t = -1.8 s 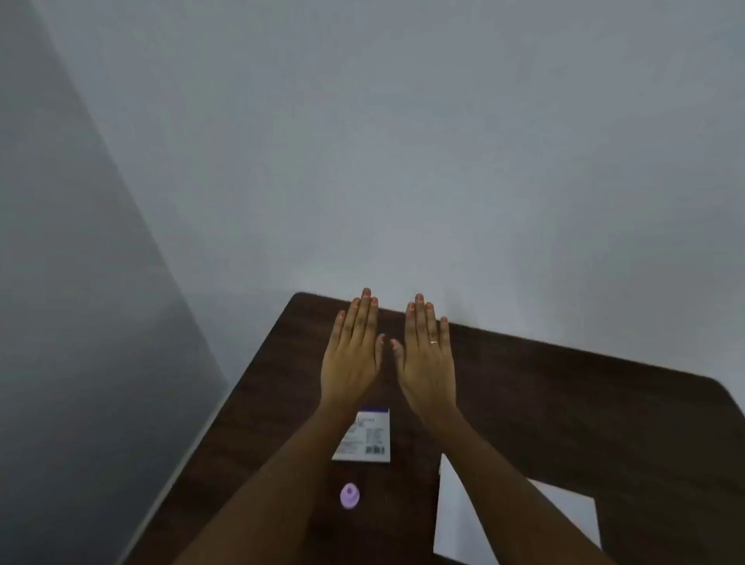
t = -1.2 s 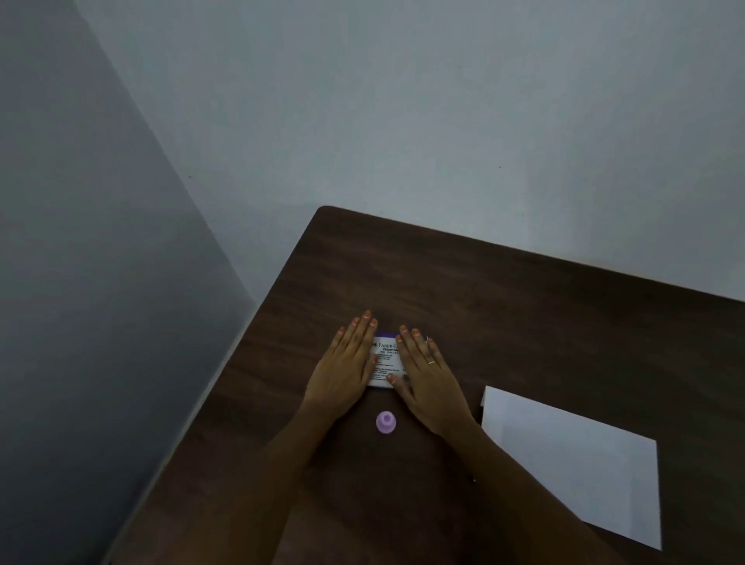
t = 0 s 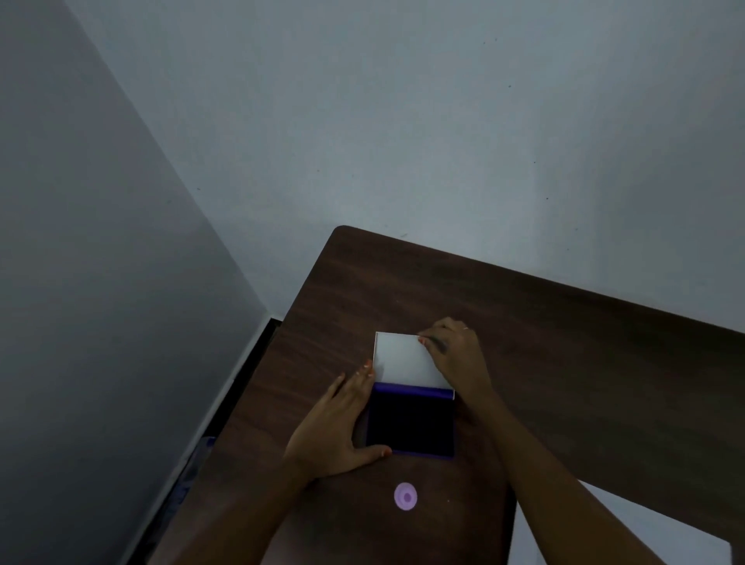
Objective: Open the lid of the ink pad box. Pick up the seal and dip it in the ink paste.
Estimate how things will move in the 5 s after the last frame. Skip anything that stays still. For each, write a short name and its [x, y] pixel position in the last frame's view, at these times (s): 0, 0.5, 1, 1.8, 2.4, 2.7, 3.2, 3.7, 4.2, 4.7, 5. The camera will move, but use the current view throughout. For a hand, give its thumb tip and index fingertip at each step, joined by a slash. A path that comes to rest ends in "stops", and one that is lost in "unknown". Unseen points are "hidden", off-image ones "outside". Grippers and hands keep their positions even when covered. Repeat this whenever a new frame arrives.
small lilac seal stamp: [405, 496] [405, 496] [412, 492] [425, 485] [461, 449] [448, 426] [396, 404] [394, 406] [410, 393] [457, 412] [530, 455]
left hand: [393, 446]/[375, 365] [392, 444]/[376, 366] [360, 437]/[347, 394] [416, 505]/[418, 486] [413, 500]/[412, 461] [390, 456]/[364, 405] [395, 451]/[369, 391] [396, 451]/[369, 391] [394, 451]/[369, 390] [390, 446]/[365, 387] [398, 437]/[387, 395]
right hand: [428, 340]/[423, 338] [431, 356]/[423, 348] [385, 490]/[387, 461] [418, 482]/[414, 486] [461, 461]/[449, 440] [453, 429]/[444, 415] [395, 402]/[393, 392] [391, 410]/[391, 389] [409, 395]/[417, 380] [453, 421]/[443, 408] [539, 464]/[527, 451]

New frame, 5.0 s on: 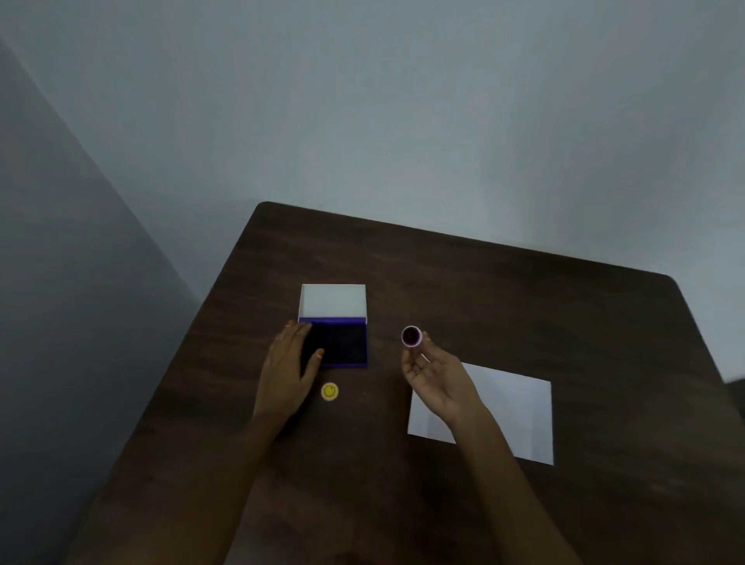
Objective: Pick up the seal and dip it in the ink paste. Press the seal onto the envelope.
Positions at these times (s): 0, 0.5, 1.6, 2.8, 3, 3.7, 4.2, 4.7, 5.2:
small lilac seal stamp: [411, 337] [512, 361] [435, 350] [428, 361] [429, 360] [428, 360] [465, 345] [482, 337] [481, 337]
left hand: [319, 349]/[308, 320] [447, 393]/[422, 347] [449, 401]/[418, 348] [448, 404]/[412, 353] [448, 403]/[413, 352] [450, 403]/[414, 347] [452, 394]/[409, 343] stops
right hand: [415, 337]/[408, 332] [515, 360]/[507, 357] [431, 341]/[422, 350] [421, 363]/[437, 360] [421, 358]/[440, 363] [419, 368]/[439, 358] [460, 343]/[461, 346] [484, 339]/[480, 339] [479, 339]/[476, 340]

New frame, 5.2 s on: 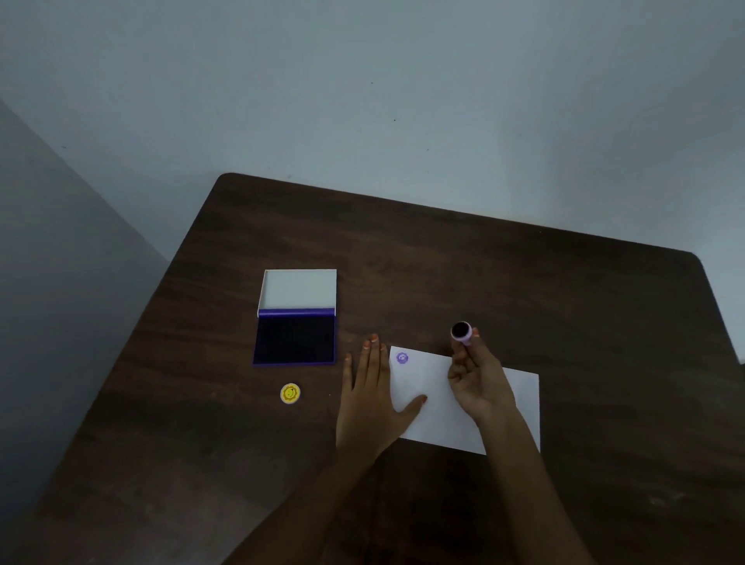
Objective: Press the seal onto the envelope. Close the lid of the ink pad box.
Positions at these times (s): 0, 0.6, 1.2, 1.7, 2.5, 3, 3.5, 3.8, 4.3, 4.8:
small lilac seal stamp: [462, 333] [400, 349] [307, 389] [306, 383] [275, 390] [276, 395] [286, 395] stops
round seal cap with yellow smiley: [290, 394] [290, 394] [295, 390] [282, 391] [274, 391] [275, 394] hidden hidden hidden hidden
left hand: [426, 393]/[381, 338] [339, 385]/[333, 355] [301, 402]/[291, 367] [275, 391]/[280, 383] [262, 394]/[275, 385] [266, 397]/[273, 387] [223, 371]/[236, 364] [223, 349]/[230, 336] [265, 279]/[259, 263] [250, 270]/[244, 254]
right hand: [461, 335]/[457, 335] [407, 349]/[399, 353] [312, 386]/[306, 381] [312, 383]/[305, 375] [264, 392]/[278, 375] [266, 392]/[278, 383] [279, 392]/[286, 382] [309, 355]/[316, 341] [314, 273]/[337, 259] [330, 266]/[336, 253]

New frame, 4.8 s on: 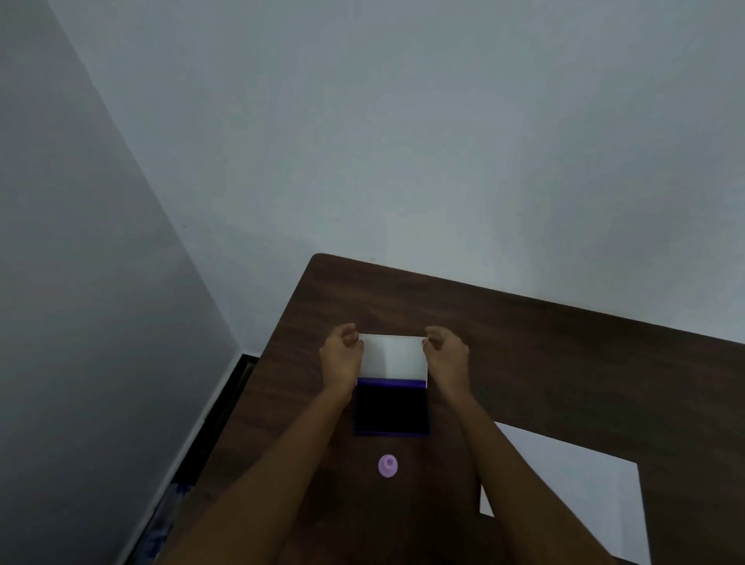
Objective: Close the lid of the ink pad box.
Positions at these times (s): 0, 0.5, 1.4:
white hinged lid of the ink pad box: [392, 356] [396, 389] [390, 413]
left hand: [358, 341]/[350, 326] [357, 389]/[359, 379] [351, 438]/[352, 405]
right hand: [427, 341]/[429, 329] [439, 390]/[433, 376] [429, 448]/[420, 415]

